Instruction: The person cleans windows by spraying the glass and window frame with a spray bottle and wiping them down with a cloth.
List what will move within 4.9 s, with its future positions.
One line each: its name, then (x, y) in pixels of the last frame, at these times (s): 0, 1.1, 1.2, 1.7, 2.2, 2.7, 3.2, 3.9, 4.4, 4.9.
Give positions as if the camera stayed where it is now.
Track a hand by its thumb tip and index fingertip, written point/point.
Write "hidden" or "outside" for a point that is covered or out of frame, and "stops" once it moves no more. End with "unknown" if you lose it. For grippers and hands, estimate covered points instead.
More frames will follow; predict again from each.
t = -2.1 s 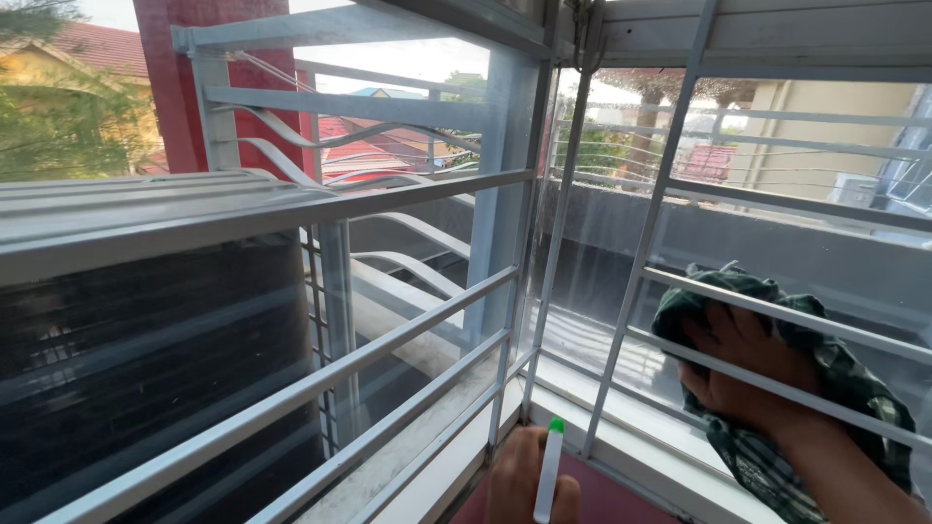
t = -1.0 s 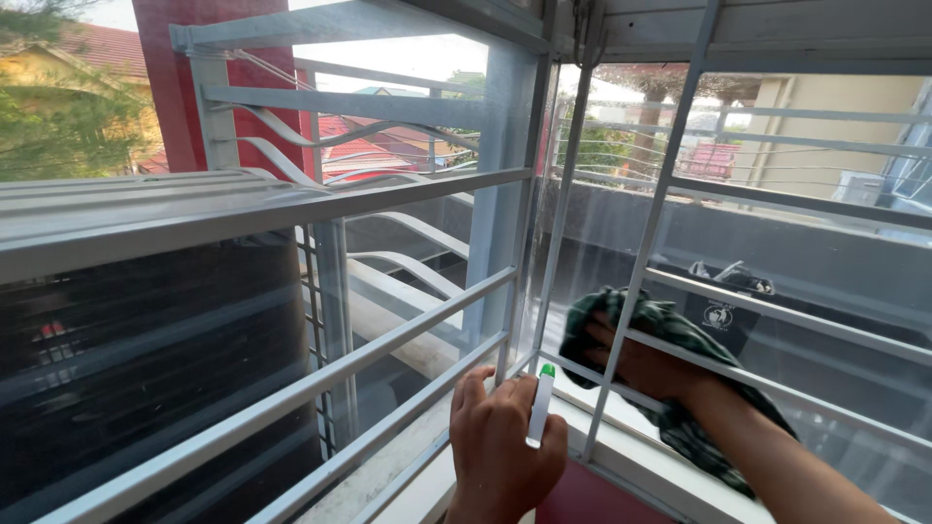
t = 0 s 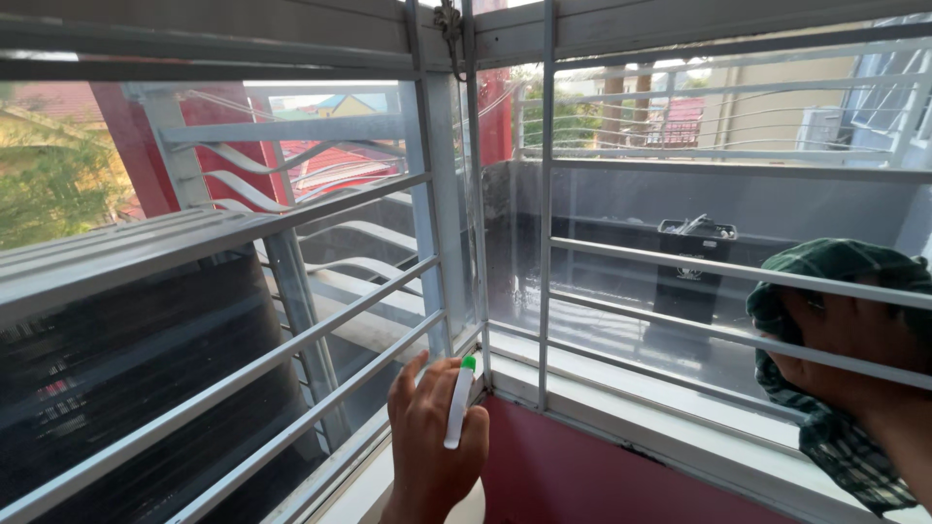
white spray bottle with green nozzle: (457, 419) (463, 411) (466, 410) (494, 421) (542, 386) (485, 334) (463, 356) (512, 355) (545, 367) (692, 374)
dark green plaid cloth: (845, 357) (641, 325) (693, 337) outside (670, 336) (672, 308) (816, 338) (562, 272) (728, 317) outside
left hand: (468, 408)/(461, 377) (462, 413)/(452, 384) (468, 414)/(457, 381) (501, 419)/(503, 397) (550, 385)/(554, 363) (497, 320)/(504, 317) (473, 353)/(476, 327) (524, 355)/(520, 338) (555, 368)/(558, 348) (707, 375)/(714, 365)
right hand: (767, 338)/(784, 286) (593, 339)/(565, 312) (645, 352)/(611, 310) (859, 330)/(902, 288) (616, 343)/(585, 309) (609, 293)/(614, 247) (730, 325)/(749, 279) (511, 254)/(519, 216) (668, 274)/(706, 243) outside

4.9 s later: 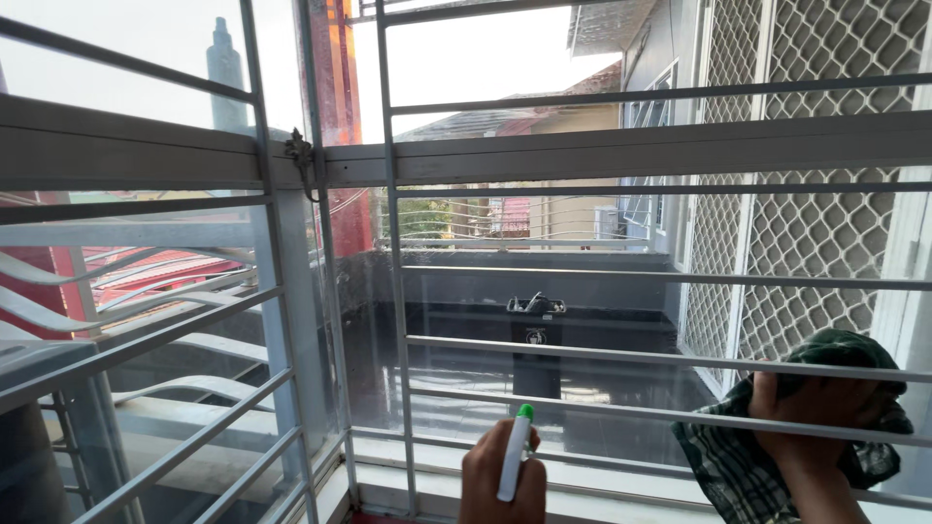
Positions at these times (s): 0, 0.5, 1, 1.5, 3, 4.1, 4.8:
white spray bottle with green nozzle: (514, 458) (501, 458) (459, 439) (445, 441) (701, 442) (624, 425) (637, 446)
dark green plaid cloth: (794, 422) (772, 422) (565, 399) (496, 397) (741, 412) (825, 405) (877, 440)
left hand: (525, 456)/(530, 445) (515, 450)/(512, 430) (470, 439)/(472, 423) (460, 435)/(454, 405) (733, 464)/(713, 452) (631, 434)/(636, 411) (647, 453)/(653, 421)
right hand: (761, 376)/(838, 356) (740, 353)/(781, 355) (511, 358)/(536, 330) (456, 404)/(448, 359) (677, 386)/(698, 361) (750, 358)/(795, 336) (830, 374)/(904, 368)

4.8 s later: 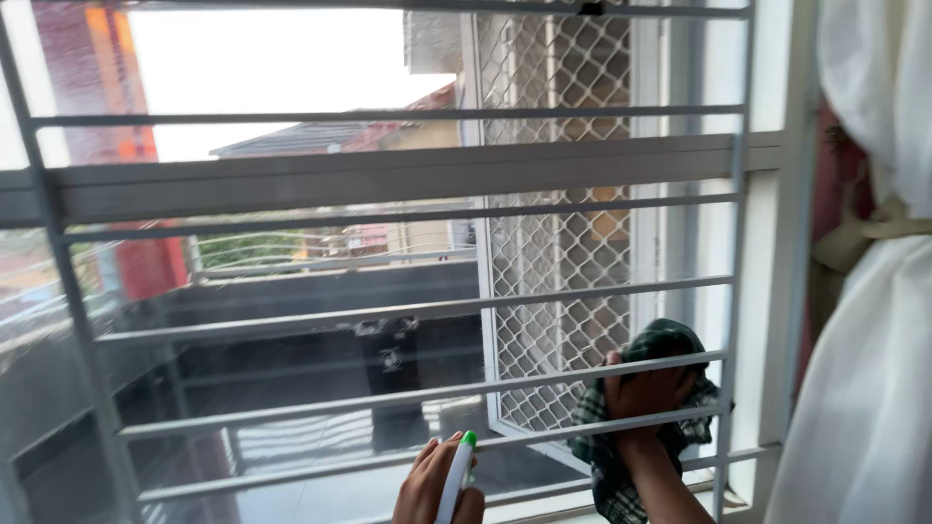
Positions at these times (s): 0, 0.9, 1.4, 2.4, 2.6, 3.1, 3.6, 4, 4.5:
white spray bottle with green nozzle: (454, 482) outside hidden hidden hidden hidden hidden hidden hidden
dark green plaid cloth: (648, 410) (331, 506) (318, 481) outside outside outside outside outside outside
left hand: (463, 488)/(469, 448) outside unknown
right hand: (613, 358)/(660, 344) (260, 494)/(235, 473) (286, 500)/(293, 478) outside outside outside unknown

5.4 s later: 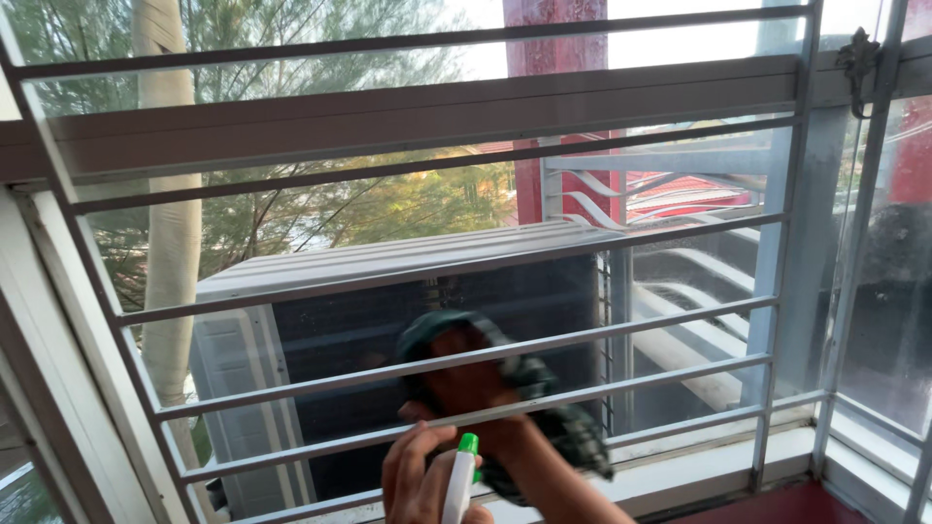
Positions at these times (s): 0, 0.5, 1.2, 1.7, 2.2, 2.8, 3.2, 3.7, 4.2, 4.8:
white spray bottle with green nozzle: (460, 483) (434, 497) outside outside outside outside outside outside outside (426, 504)
dark green plaid cloth: (495, 400) (556, 405) (604, 416) (344, 443) (391, 448) (539, 416) (427, 422) (255, 455) (405, 432) (652, 386)
left hand: (466, 478)/(463, 463) (445, 495)/(443, 472) outside outside outside outside outside outside/(273, 520) outside/(286, 515) (432, 511)/(425, 462)
right hand: (419, 395)/(437, 348) (508, 364)/(519, 326) (606, 338)/(664, 332) (262, 426)/(274, 376) (314, 446)/(308, 396) (498, 360)/(538, 315) (374, 364)/(411, 324) (169, 445)/(172, 390) (331, 409)/(345, 362) (621, 334)/(667, 293)

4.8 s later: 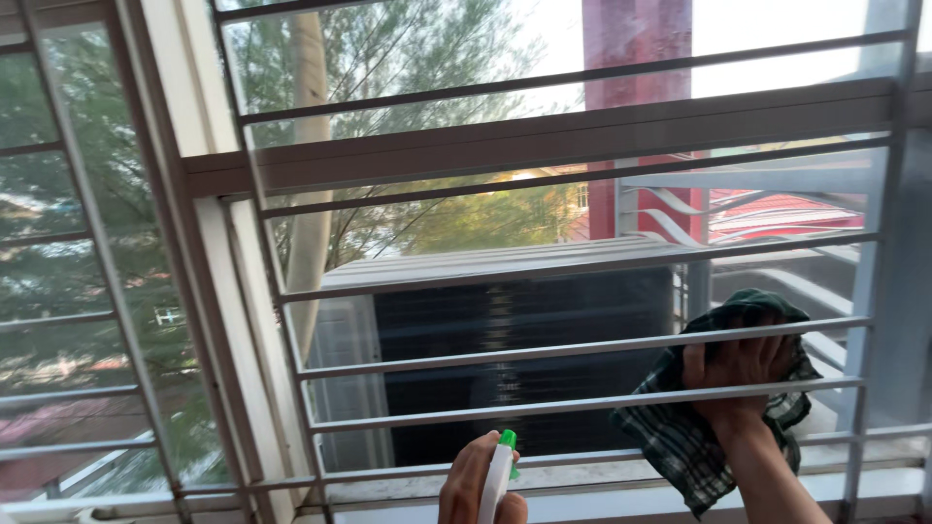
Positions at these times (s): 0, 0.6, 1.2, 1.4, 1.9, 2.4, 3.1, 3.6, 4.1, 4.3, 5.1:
white spray bottle with green nozzle: (498, 477) (535, 463) (521, 464) (516, 459) (519, 451) (532, 455) outside outside outside outside outside
dark green plaid cloth: (717, 396) (746, 417) (627, 404) (706, 386) (818, 385) (691, 386) (523, 426) (599, 409) (561, 444) (535, 470) outside
left hand: (503, 483)/(498, 442) (541, 457)/(542, 442) (525, 465)/(528, 443) (519, 458)/(523, 441) (532, 447)/(522, 442) (541, 451)/(537, 437) outside outside outside outside outside
right hand: (686, 344)/(735, 308) (763, 341)/(820, 348) (566, 384)/(568, 346) (666, 341)/(693, 308) (829, 315)/(887, 314) (628, 345)/(667, 312) (457, 406)/(464, 367) (563, 377)/(587, 347) (514, 416)/(546, 381) (491, 452)/(502, 420) outside

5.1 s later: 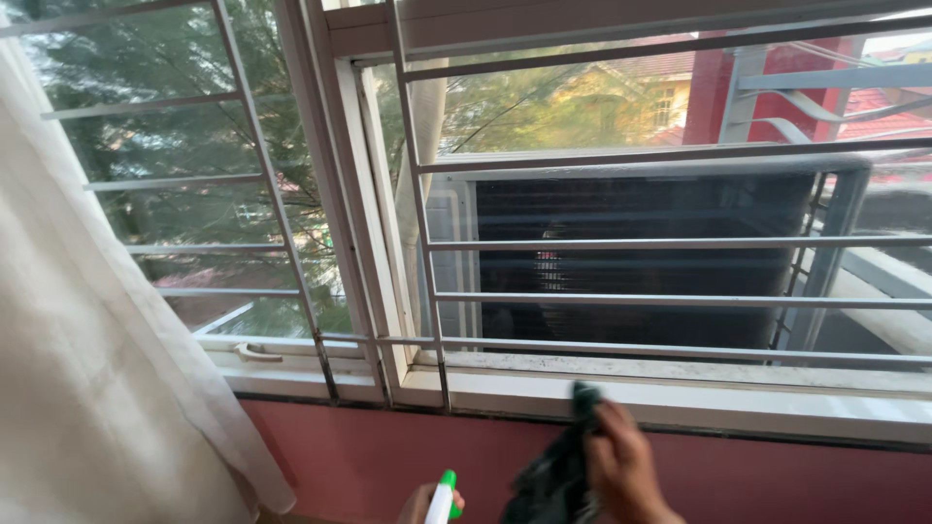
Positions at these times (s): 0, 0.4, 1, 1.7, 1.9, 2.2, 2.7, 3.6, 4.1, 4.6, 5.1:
white spray bottle with green nozzle: (441, 499) (394, 503) outside outside outside outside (310, 400) (334, 416) stops
dark green plaid cloth: (561, 466) (690, 429) (679, 440) (652, 454) (588, 448) (554, 438) (569, 430) (499, 432) (535, 433) (545, 426) (512, 439)
left hand: (450, 488)/(449, 485) (405, 447)/(406, 453) (466, 483)/(469, 489) (456, 489)/(453, 466) (397, 519)/(379, 494) (383, 510)/(369, 491) (305, 328)/(301, 325) (505, 458)/(475, 444) (465, 404)/(458, 386) (512, 399)/(476, 377) (489, 445)/(479, 421)
right hand: (597, 435)/(592, 408) (699, 378)/(681, 346) (697, 381)/(679, 352) (662, 409)/(648, 363) (595, 425)/(593, 374) (567, 428)/(571, 394) (570, 421)/(575, 377) (507, 416)/(513, 374) (571, 404)/(599, 392) (569, 439)/(594, 393) (513, 438)/(522, 408)

